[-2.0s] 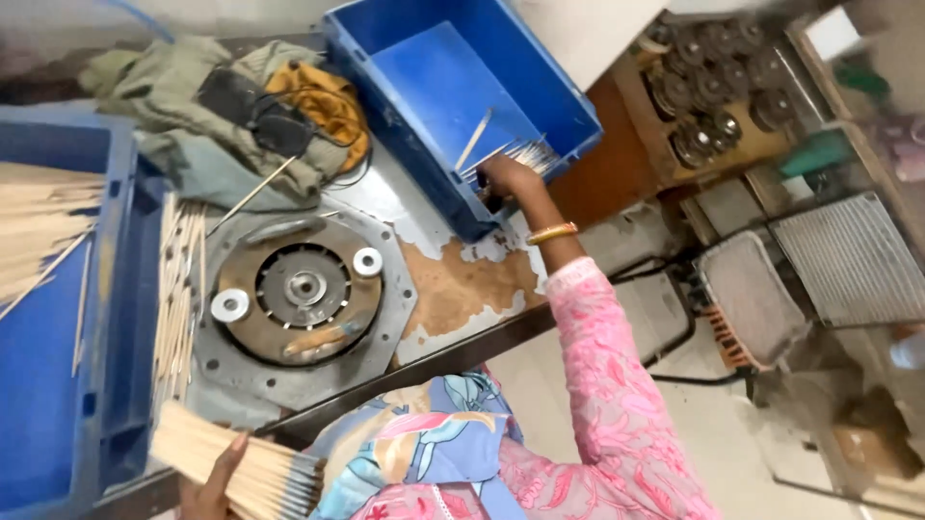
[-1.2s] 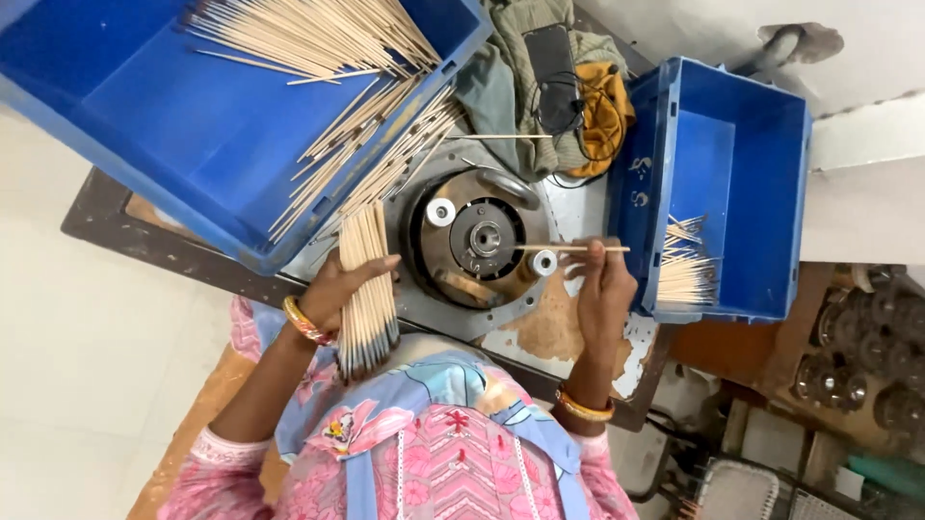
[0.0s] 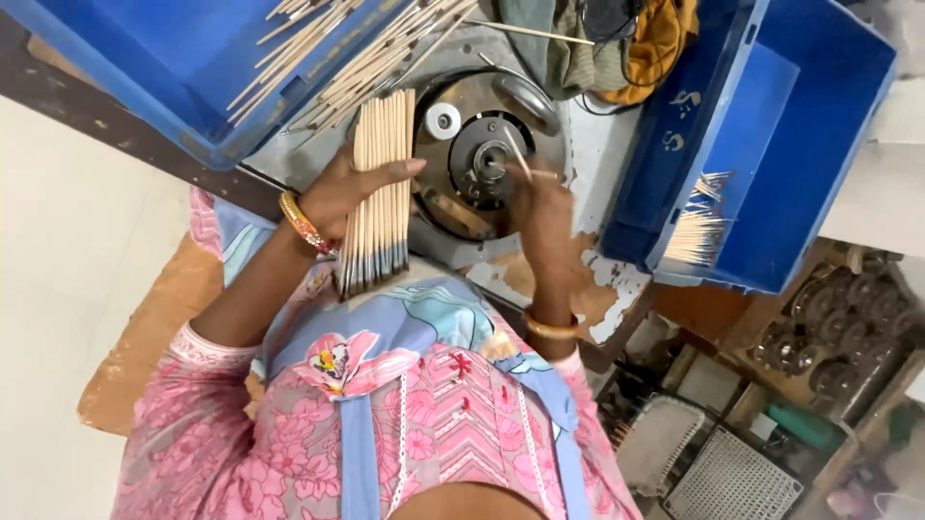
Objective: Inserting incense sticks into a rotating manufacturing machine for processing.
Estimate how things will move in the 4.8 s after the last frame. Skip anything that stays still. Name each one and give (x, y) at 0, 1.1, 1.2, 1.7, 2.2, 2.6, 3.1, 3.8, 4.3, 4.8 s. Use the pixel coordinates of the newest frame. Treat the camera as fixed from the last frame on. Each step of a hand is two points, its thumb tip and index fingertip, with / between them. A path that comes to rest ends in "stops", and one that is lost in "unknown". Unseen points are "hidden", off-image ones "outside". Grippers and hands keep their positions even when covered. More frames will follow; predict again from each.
large bundle of dark-tipped wooden sticks: (379, 192) (376, 210) (379, 198) (386, 209) (394, 202) (378, 199) (403, 201) (371, 193) (350, 197) (403, 211)
small bunch of dark-tipped wooden sticks: (526, 168) (516, 172) (531, 168) (517, 173) (465, 203) (502, 174) (464, 203) (506, 184) (487, 175) (452, 216)
left hand: (414, 171)/(405, 154) (403, 200)/(404, 183) (410, 206)/(411, 185) (416, 198)/(411, 181) (416, 218)/(422, 191) (404, 183)/(403, 176) (424, 221)/(428, 193) (395, 207)/(397, 184) (379, 185)/(380, 173) (415, 231)/(428, 203)
right hand: (532, 178)/(529, 170) (511, 171)/(511, 162) (515, 178)/(510, 173) (525, 194)/(525, 174) (480, 214)/(482, 186) (516, 190)/(519, 166) (468, 212)/(478, 193) (493, 197)/(498, 165) (511, 185)/(511, 165) (466, 227)/(470, 201)

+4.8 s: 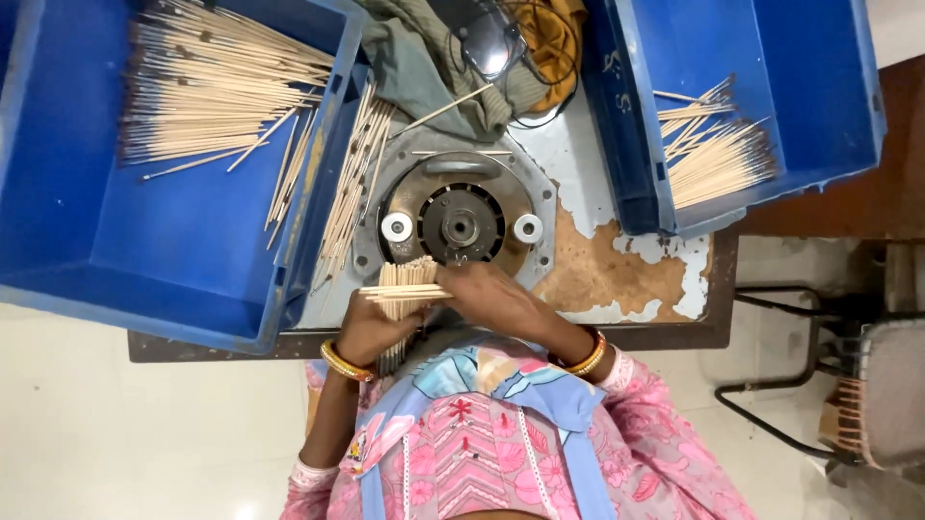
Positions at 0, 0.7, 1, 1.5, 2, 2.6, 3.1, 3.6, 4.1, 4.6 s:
large bundle of dark-tipped wooden sticks: (402, 306) (378, 314) (377, 299) (374, 313) (384, 307) (373, 318) (366, 317) (393, 308) (364, 315) (389, 311)
small bunch of dark-tipped wooden sticks: (431, 293) (460, 257) (497, 242) (462, 245) (526, 258) (456, 258) (460, 239) (426, 297) (459, 233) (488, 265)
left hand: (419, 316)/(418, 289) (401, 309)/(396, 289) (408, 301)/(401, 283) (397, 306)/(392, 290) (407, 300)/(403, 277) (398, 314)/(388, 290) (375, 288)/(377, 283) (409, 317)/(409, 289) (376, 305)/(382, 296) (412, 313)/(411, 295)
right hand: (448, 295)/(438, 274) (457, 267)/(444, 239) (481, 261)/(471, 241) (458, 258)/(448, 236) (491, 266)/(489, 249) (450, 267)/(438, 241) (484, 234)/(471, 214) (449, 297)/(432, 274) (473, 239)/(464, 220) (469, 272)/(463, 255)

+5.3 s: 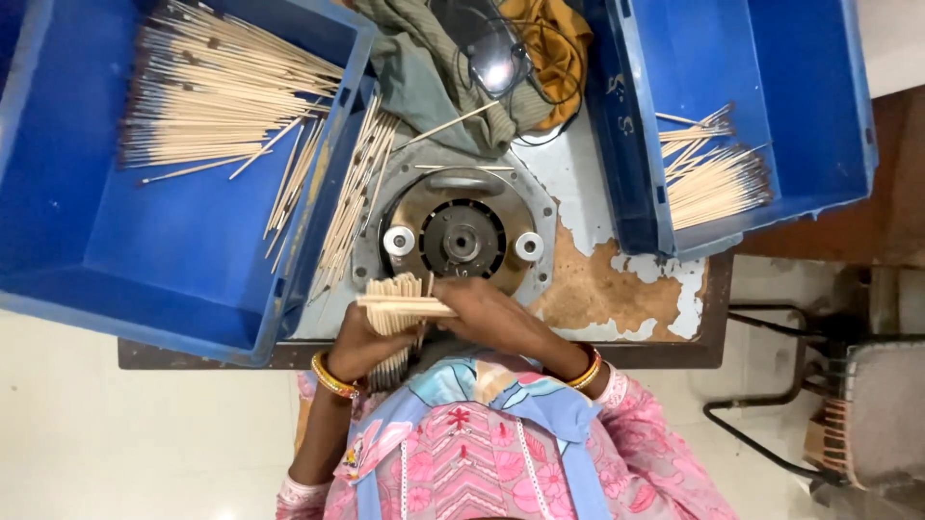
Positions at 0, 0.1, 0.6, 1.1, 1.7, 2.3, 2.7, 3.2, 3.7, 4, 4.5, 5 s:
large bundle of dark-tipped wooden sticks: (392, 325) (391, 328) (369, 328) (384, 314) (391, 322) (377, 322) (389, 320) (374, 320) (389, 318) (377, 320) (386, 304) (392, 323)
small bunch of dark-tipped wooden sticks: (429, 306) (465, 299) (459, 252) (485, 249) (424, 308) (466, 252) (496, 271) (467, 247) (473, 244) (466, 247) (477, 245) (456, 287)
left hand: (413, 333)/(411, 298) (418, 334)/(415, 288) (383, 319)/(388, 305) (408, 309)/(406, 297) (408, 334)/(409, 304) (391, 317)/(391, 304) (416, 324)/(414, 298) (395, 314)/(391, 300) (400, 298)/(402, 287) (392, 313)/(390, 293) (408, 299)/(405, 287) (412, 323)/(408, 301)
right hand: (440, 306)/(435, 288) (464, 302)/(461, 286) (474, 254)/(463, 231) (494, 265)/(491, 248) (444, 308)/(436, 281) (478, 257)/(466, 233) (482, 280)/(484, 264) (473, 257)/(467, 238) (494, 248)/(485, 234) (478, 247)/(467, 231) (496, 254)/(482, 230) (446, 301)/(436, 272)

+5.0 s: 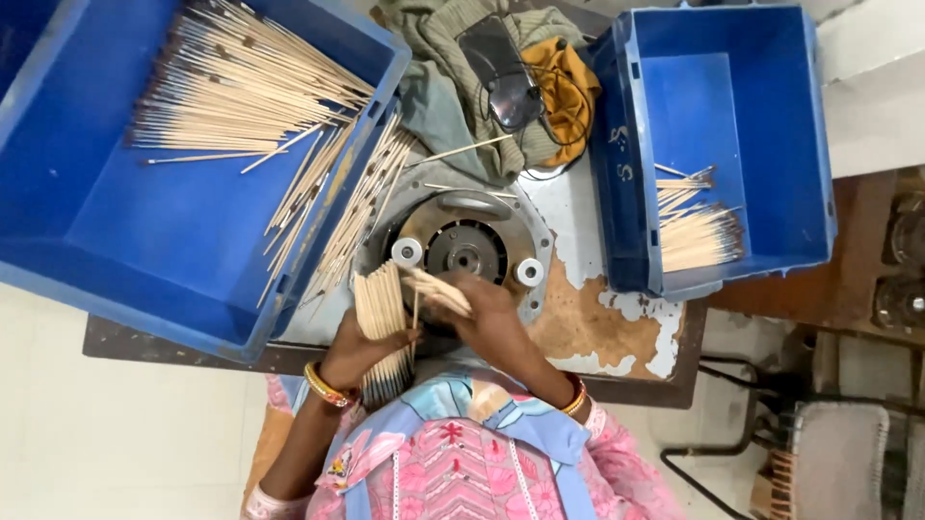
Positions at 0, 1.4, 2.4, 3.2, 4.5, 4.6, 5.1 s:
large bundle of dark-tipped wooden sticks: (383, 329) (361, 328) (375, 323) (372, 326) (374, 311) (374, 333) (384, 328)
small bunch of dark-tipped wooden sticks: (454, 299) (463, 263) (471, 266) (469, 264) (505, 261) (470, 273) (442, 310)
left hand: (404, 331)/(401, 309) (376, 327)/(379, 315) (394, 331)/(389, 306) (389, 330)/(389, 313) (402, 323)/(402, 305) (395, 323)/(395, 309) (405, 338)/(404, 308)
right hand: (443, 311)/(436, 282) (474, 273)/(466, 255) (468, 282)/(467, 259) (471, 270)/(469, 253) (496, 285)/(488, 254) (490, 279)/(476, 249) (447, 326)/(434, 299)

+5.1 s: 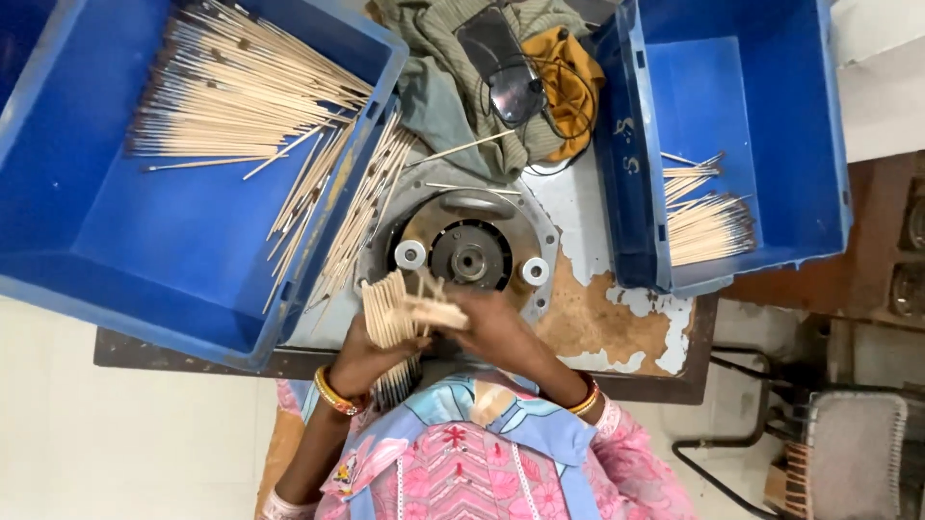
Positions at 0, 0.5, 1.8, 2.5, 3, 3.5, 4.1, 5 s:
large bundle of dark-tipped wooden sticks: (390, 332) (366, 329) (403, 328) (391, 338) (379, 331) (393, 336) (388, 330) (386, 339)
small bunch of dark-tipped wooden sticks: (448, 313) (477, 270) (462, 322) (460, 302) (473, 272) (474, 314) (484, 275) (470, 293)
left hand: (412, 342)/(410, 312) (389, 327)/(386, 318) (424, 340)/(424, 308) (412, 340)/(408, 314) (389, 329)/(395, 316) (418, 340)/(416, 308) (408, 343)/(405, 321) (408, 345)/(405, 323)
right hand: (454, 330)/(440, 303) (483, 277)/(481, 250) (458, 329)/(458, 309) (449, 311)/(450, 286) (483, 280)/(475, 247) (472, 320)/(471, 302) (474, 291)/(477, 273) (456, 302)/(458, 278)

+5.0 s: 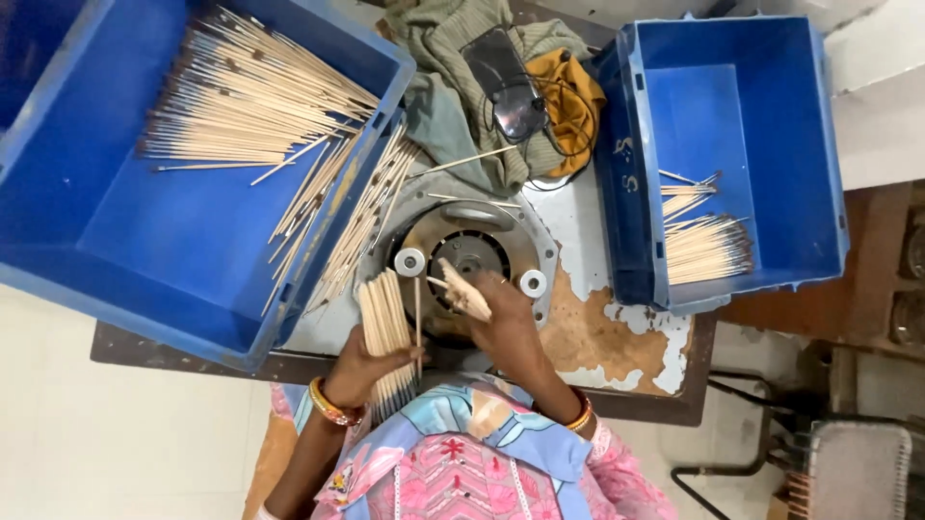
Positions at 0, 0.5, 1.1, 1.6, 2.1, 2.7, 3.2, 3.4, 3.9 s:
large bundle of dark-tipped wooden sticks: (387, 342) (389, 341) (402, 327) (391, 329) (393, 337) (412, 332) (409, 325) (386, 325) (312, 283)
small bunch of dark-tipped wooden sticks: (471, 299) (479, 282) (499, 303) (481, 278) (489, 283) (500, 298) (496, 287) (516, 290) (688, 205)
left hand: (409, 349)/(407, 328) (407, 326)/(407, 307) (427, 332)/(431, 311) (414, 333)/(414, 316) (411, 326)/(412, 315) (432, 337)/(432, 320) (437, 332)/(430, 316) (412, 336)/(408, 316) (341, 281)/(332, 258)
right hand: (458, 307)/(460, 284) (493, 286)/(488, 261) (486, 303)/(490, 290) (485, 292)/(482, 265) (498, 287)/(488, 259) (470, 295)/(475, 301) (472, 282)/(470, 285) (490, 288)/(490, 290) (665, 219)/(674, 206)

